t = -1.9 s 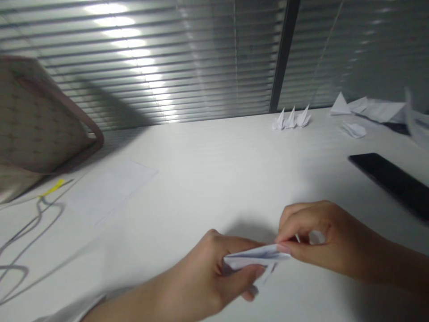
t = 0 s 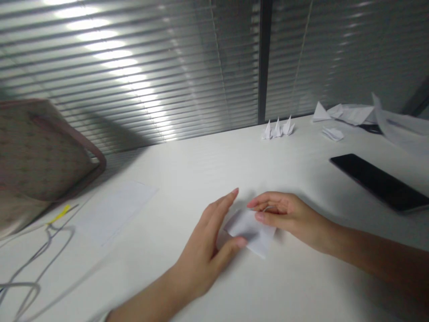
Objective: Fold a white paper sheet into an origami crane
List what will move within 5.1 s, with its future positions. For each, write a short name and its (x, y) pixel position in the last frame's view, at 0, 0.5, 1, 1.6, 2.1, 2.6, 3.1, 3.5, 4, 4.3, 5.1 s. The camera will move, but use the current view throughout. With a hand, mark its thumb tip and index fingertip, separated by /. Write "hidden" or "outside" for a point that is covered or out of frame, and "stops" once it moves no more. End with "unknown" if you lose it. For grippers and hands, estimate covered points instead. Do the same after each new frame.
white paper being folded into a crane: (251, 231) (244, 210) (247, 215) (247, 207) (251, 210) (258, 221) (254, 226) (251, 223) (256, 241) (258, 244) (263, 267)
left hand: (249, 238)/(239, 195) (247, 220)/(255, 218) (254, 228)/(257, 227) (238, 226)/(242, 202) (235, 231)/(245, 200) (240, 234)/(249, 206) (260, 239)/(263, 213) (256, 235)/(265, 218) (256, 233)/(266, 221) (260, 237)/(267, 224) (263, 245)/(271, 259)
right hand: (253, 218)/(248, 211) (259, 210)/(252, 190) (260, 211)/(250, 193) (255, 228)/(251, 224) (257, 219)/(261, 232) (253, 220)/(253, 230) (249, 234)/(246, 230) (254, 210)/(266, 227) (252, 223)/(254, 228) (254, 214)/(263, 224) (256, 223)/(259, 226)

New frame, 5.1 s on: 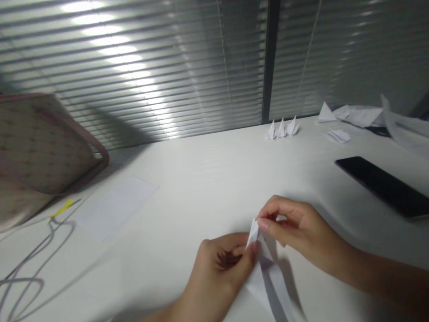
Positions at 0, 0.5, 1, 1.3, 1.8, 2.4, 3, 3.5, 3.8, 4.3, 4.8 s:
white paper being folded into a crane: (265, 270) (261, 258) (261, 253) (260, 258) (256, 274) (249, 281) (249, 282) (249, 282) (249, 284) (251, 308) (250, 310)
left hand: (266, 247)/(273, 261) (248, 252)/(257, 220) (248, 246)/(254, 217) (251, 241)/(261, 218) (265, 248)/(272, 238) (262, 237)/(266, 251) (264, 240)/(270, 247) (266, 245)/(269, 252) (263, 246)/(268, 256) (251, 278)/(263, 251) (247, 282)/(259, 254)
right hand: (259, 224)/(261, 228) (260, 232)/(264, 234) (259, 221)/(265, 230) (257, 216)/(262, 223) (256, 222)/(258, 226) (253, 229)/(256, 233) (251, 235)/(259, 238) (256, 230)/(258, 238) (262, 234)/(262, 237) (271, 252)/(264, 257) (276, 256)/(261, 257)

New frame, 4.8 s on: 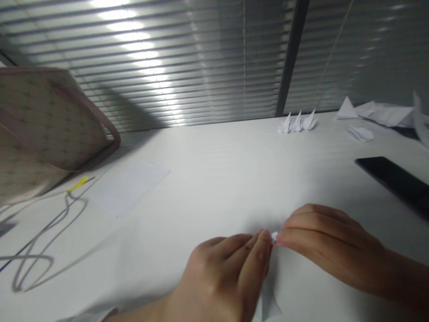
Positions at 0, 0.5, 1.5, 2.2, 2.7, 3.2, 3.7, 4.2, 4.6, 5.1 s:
white paper being folded into a crane: (266, 295) (266, 298) (265, 279) (278, 281) (278, 282) (278, 283) (278, 284) (280, 287) stops
left hand: (263, 268)/(276, 243) (264, 256)/(273, 242) (283, 248)/(281, 245) (291, 249)/(262, 273) (292, 256)/(270, 276) (294, 257)/(266, 275) (292, 263)/(271, 276) (295, 284)/(280, 283) (291, 279)/(285, 278) (293, 283)/(277, 284)
right hand: (294, 246)/(278, 246) (280, 236)/(281, 242) (274, 231)/(283, 245) (276, 232)/(284, 247) (277, 235)/(289, 250) (274, 235)/(285, 249) (272, 235)/(283, 248) (272, 241)/(285, 252) (272, 240)/(283, 252) (270, 239)/(285, 254)

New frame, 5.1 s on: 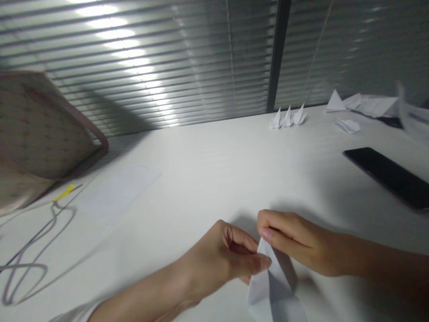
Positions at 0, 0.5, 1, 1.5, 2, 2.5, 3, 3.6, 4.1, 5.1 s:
white paper being folded into a crane: (271, 285) (268, 285) (263, 265) (246, 195) (244, 198) (243, 195) (230, 163) (228, 167) (229, 165) (225, 163)
left hand: (282, 278)/(267, 280) (276, 276)/(262, 281) (271, 241)/(261, 252) (250, 179)/(245, 189) (245, 179)/(236, 196) (245, 182)/(238, 199) (222, 161)/(224, 182) (225, 169)/(228, 181) (224, 165)/(227, 181) (226, 164)/(221, 178)
right hand: (261, 237)/(276, 251) (259, 228)/(272, 248) (253, 217)/(270, 232) (238, 163)/(247, 175) (234, 169)/(249, 181) (236, 165)/(252, 179) (230, 186)/(236, 173) (235, 174)/(242, 181) (236, 168)/(246, 179) (237, 167)/(244, 178)

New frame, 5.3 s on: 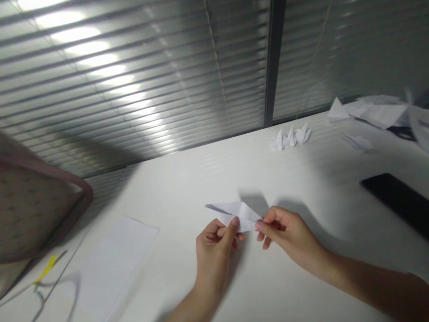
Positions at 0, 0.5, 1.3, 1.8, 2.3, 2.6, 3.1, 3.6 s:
white paper being folded into a crane: (238, 216) (238, 217) (244, 221) (250, 220) (255, 231) (257, 235) (253, 225) (262, 238)
left hand: (237, 220)/(236, 236) (238, 218)/(231, 231) (244, 224)/(238, 237) (256, 231)/(250, 240) (251, 233)/(251, 228) (246, 227)/(256, 227) (254, 235)/(256, 228) (264, 238)/(257, 248)
right hand: (255, 224)/(264, 230) (257, 221)/(269, 220) (252, 237)/(255, 239) (249, 233)/(257, 241) (270, 229)/(256, 219) (267, 234)/(256, 230) (253, 233)/(256, 225) (256, 226)/(261, 233)

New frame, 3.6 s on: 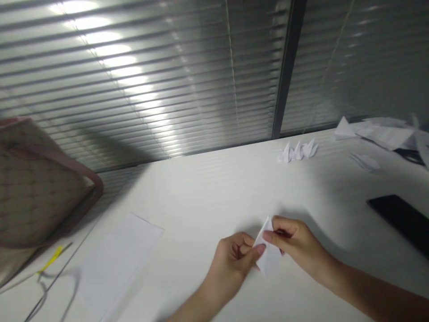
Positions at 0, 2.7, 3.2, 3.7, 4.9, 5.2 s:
white paper being folded into a crane: (267, 248) (254, 239) (257, 235) (262, 250) (248, 280) (245, 281)
right hand: (262, 234)/(266, 243) (272, 232)/(259, 208) (263, 245)/(258, 239) (269, 256)/(268, 257) (264, 274)/(258, 278) (264, 282)/(251, 284)

